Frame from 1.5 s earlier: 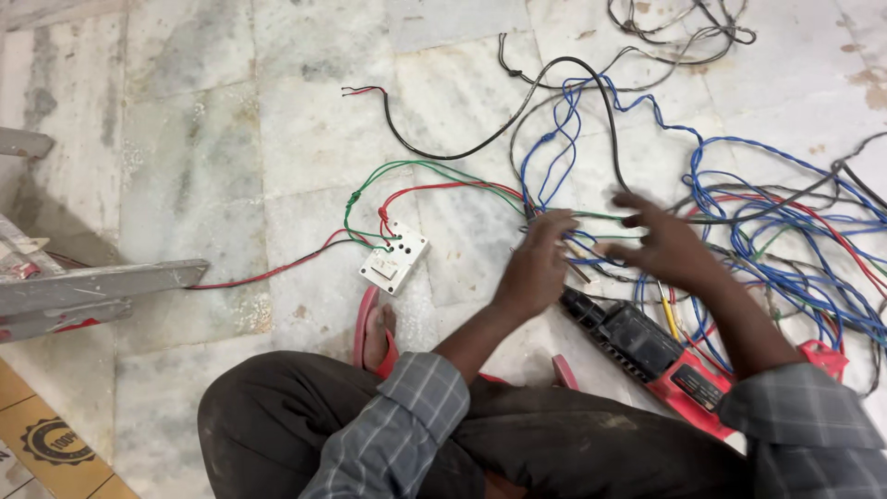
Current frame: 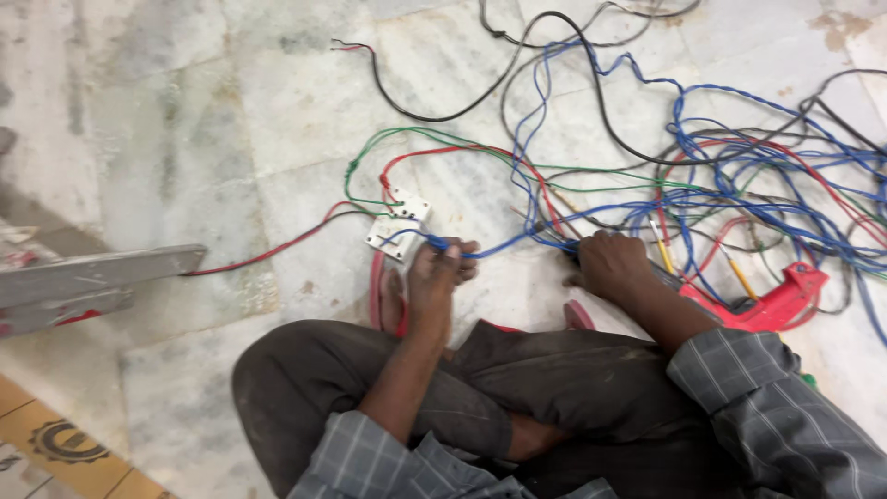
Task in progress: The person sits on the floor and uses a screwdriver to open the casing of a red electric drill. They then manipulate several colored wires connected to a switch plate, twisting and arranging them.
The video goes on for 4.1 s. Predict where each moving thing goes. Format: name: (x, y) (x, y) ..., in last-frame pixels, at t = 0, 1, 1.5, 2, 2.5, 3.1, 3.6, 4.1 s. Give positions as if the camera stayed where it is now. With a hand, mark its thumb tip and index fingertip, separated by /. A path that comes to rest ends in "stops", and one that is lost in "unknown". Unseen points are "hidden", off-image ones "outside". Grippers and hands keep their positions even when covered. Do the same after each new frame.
red and black electric drill: (700, 301) (758, 313) (799, 320) (810, 338) (812, 323) stops
blue twin wire: (464, 252) (427, 239) (328, 234) (277, 279) (234, 191) (245, 102) (439, 244) (520, 252)
left hand: (453, 247)/(457, 242) (412, 225)/(418, 229) (249, 198)/(263, 203) (237, 198)/(251, 198) (175, 153)/(189, 154) (138, 159)/(152, 156) (456, 255)/(452, 240) (535, 260)/(534, 253)
right hand: (573, 281)/(595, 253) (692, 307)/(706, 268) (718, 299)/(743, 263) (721, 291)/(742, 260) (684, 366)/(694, 360) (613, 312)/(603, 305) (576, 232)/(578, 236) outside

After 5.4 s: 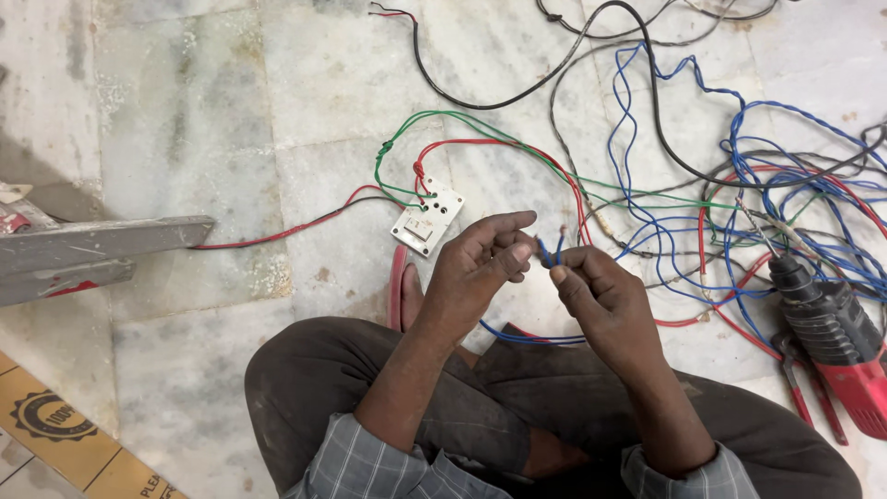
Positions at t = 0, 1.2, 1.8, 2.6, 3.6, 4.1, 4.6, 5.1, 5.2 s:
blue twin wire: (550, 259) (570, 288) (599, 292) (624, 364) (591, 265) (531, 345) (575, 300) (539, 284) (528, 266)
black cable with red and black leads: (468, 105) (468, 105) (468, 105) (449, 94) (604, 254) (508, 313) (549, 321) (517, 262) (522, 243)
left hand: (524, 249)/(531, 223) (558, 275)/(557, 262) (572, 265)/(568, 261) (490, 103)/(482, 70) (593, 371)/(597, 359) (490, 244)/(501, 220) (539, 269)/(551, 263) (510, 236)/(503, 232) (441, 191)/(437, 185)
right hand: (558, 273)/(553, 277) (579, 291)/(577, 289) (619, 296)/(604, 313) (675, 376)/(672, 357) (581, 277)/(574, 278) (522, 351)/(512, 346) (569, 305)/(565, 302) (533, 245)/(530, 247) (527, 229)/(523, 235)

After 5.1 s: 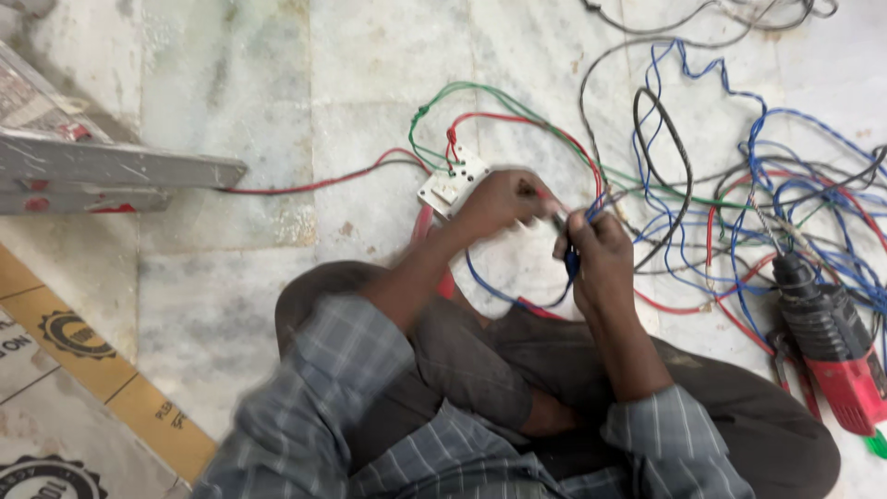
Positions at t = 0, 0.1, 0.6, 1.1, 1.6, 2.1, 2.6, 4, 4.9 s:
blue twin wire: (574, 256) (564, 240) (543, 225) (537, 241) (587, 249) (586, 221) (571, 214) (558, 228) (595, 194)
black cable with red and black leads: (560, 226) (566, 209) (532, 224) (536, 244) (593, 253) (582, 226) (564, 227) (554, 209) (584, 199)
left hand: (552, 207)/(544, 204) (489, 159)/(485, 153) (462, 138)/(442, 135) (467, 154)/(454, 124) (480, 164)/(470, 149) (479, 154)/(479, 146) (499, 140)/(485, 121) (534, 182)/(535, 183) (558, 203)/(558, 207)
right hand: (574, 217)/(570, 220) (568, 203)/(563, 209) (531, 225)/(527, 230) (525, 241)/(523, 247) (577, 247)/(572, 253) (571, 223)/(566, 230) (558, 217)/(559, 235) (560, 209)/(546, 211) (571, 190)/(570, 198)

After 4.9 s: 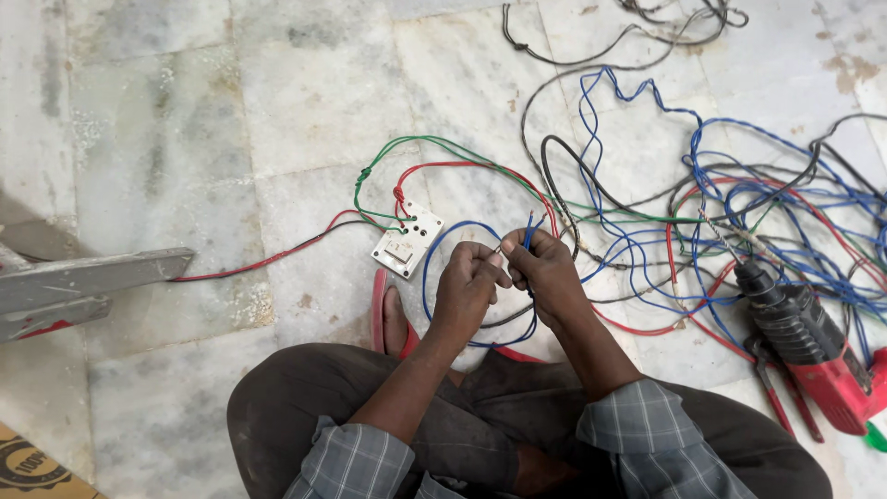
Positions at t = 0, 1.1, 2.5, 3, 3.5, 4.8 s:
blue twin wire: (527, 243) (492, 323) (476, 322) (480, 327) (473, 330) (457, 334)
black cable with red and black leads: (513, 263) (474, 326) (490, 313) (500, 297) (497, 294) (484, 299)
right hand: (504, 242)/(504, 248) (487, 267)/(495, 264) (531, 231)/(517, 218) (518, 247)/(513, 250) (525, 243)/(518, 244) (513, 266)/(510, 261)

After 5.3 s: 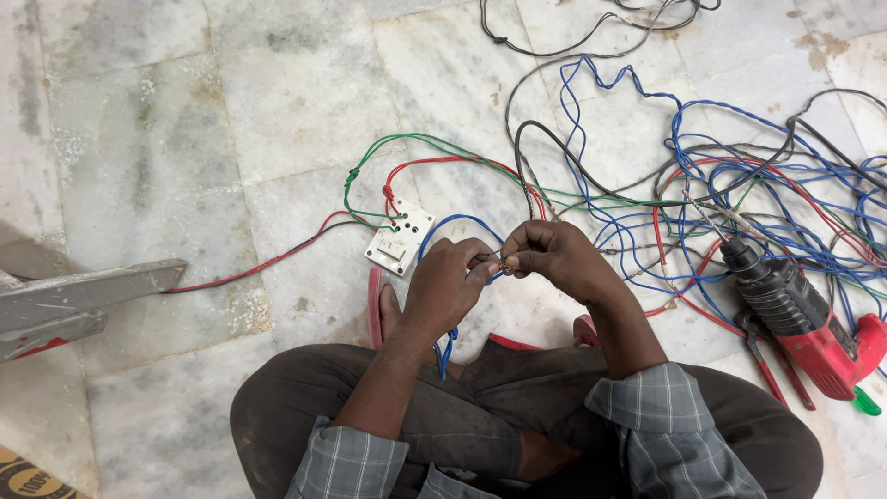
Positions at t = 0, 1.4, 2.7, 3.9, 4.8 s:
blue twin wire: (452, 334) (443, 325) (395, 292) (398, 286) (402, 283)
black cable with red and black leads: (492, 273) (467, 307) (438, 316) (436, 307) (445, 303)
green twin wire: (381, 140) (381, 140) (381, 140) (370, 150) (384, 66)
left hand: (496, 268)/(489, 260) (438, 246)/(428, 245) (403, 244)/(368, 239) (396, 239)/(366, 243) (385, 219)/(370, 231)
right hand: (507, 264)/(507, 260) (488, 207)/(489, 208) (384, 204)/(396, 206) (357, 216)/(372, 209) (461, 131)/(469, 128)

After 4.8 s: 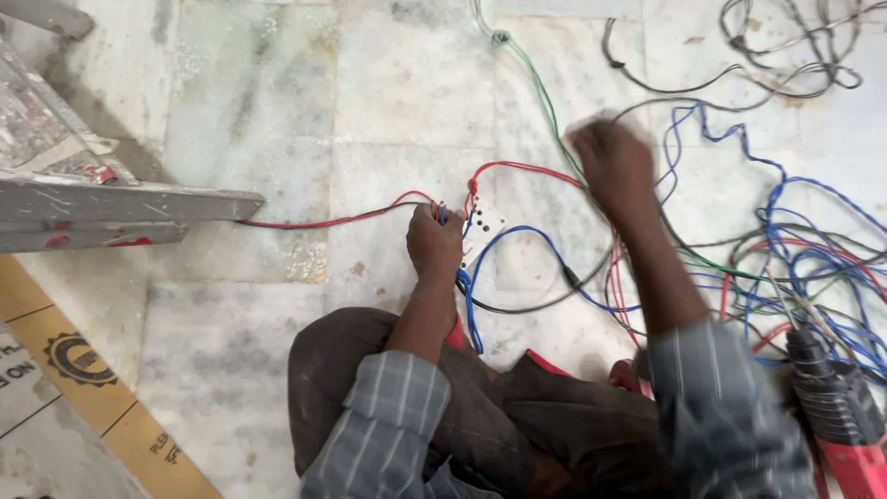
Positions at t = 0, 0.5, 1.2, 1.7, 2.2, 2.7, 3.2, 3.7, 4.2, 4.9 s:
blue twin wire: (462, 277) (522, 300) (563, 303) (545, 262) (531, 232) (528, 224) (523, 215) (521, 221) stops
black cable with red and black leads: (499, 309) (526, 335) (540, 362) (531, 320) (526, 293) (514, 284) (497, 277) stops
green twin wire: (524, 58) (554, 88) stops
left hand: (464, 210)/(445, 217) (510, 238)/(509, 252) (508, 301)/(501, 291) (504, 263)/(508, 261) (502, 254)/(496, 240) (497, 241)/(498, 234) (474, 226)/(475, 222) (467, 228)/(473, 218) (469, 230)/(477, 218) (476, 232)/(474, 227)
right hand: (573, 143)/(580, 142) (516, 321)/(526, 305) (544, 317)/(560, 306) (523, 261)/(535, 258) (515, 233)/(527, 231) (513, 226)/(523, 223) (509, 220)/(517, 215) (508, 224)/(516, 219) (509, 226)/(516, 220) (505, 229)/(507, 224)

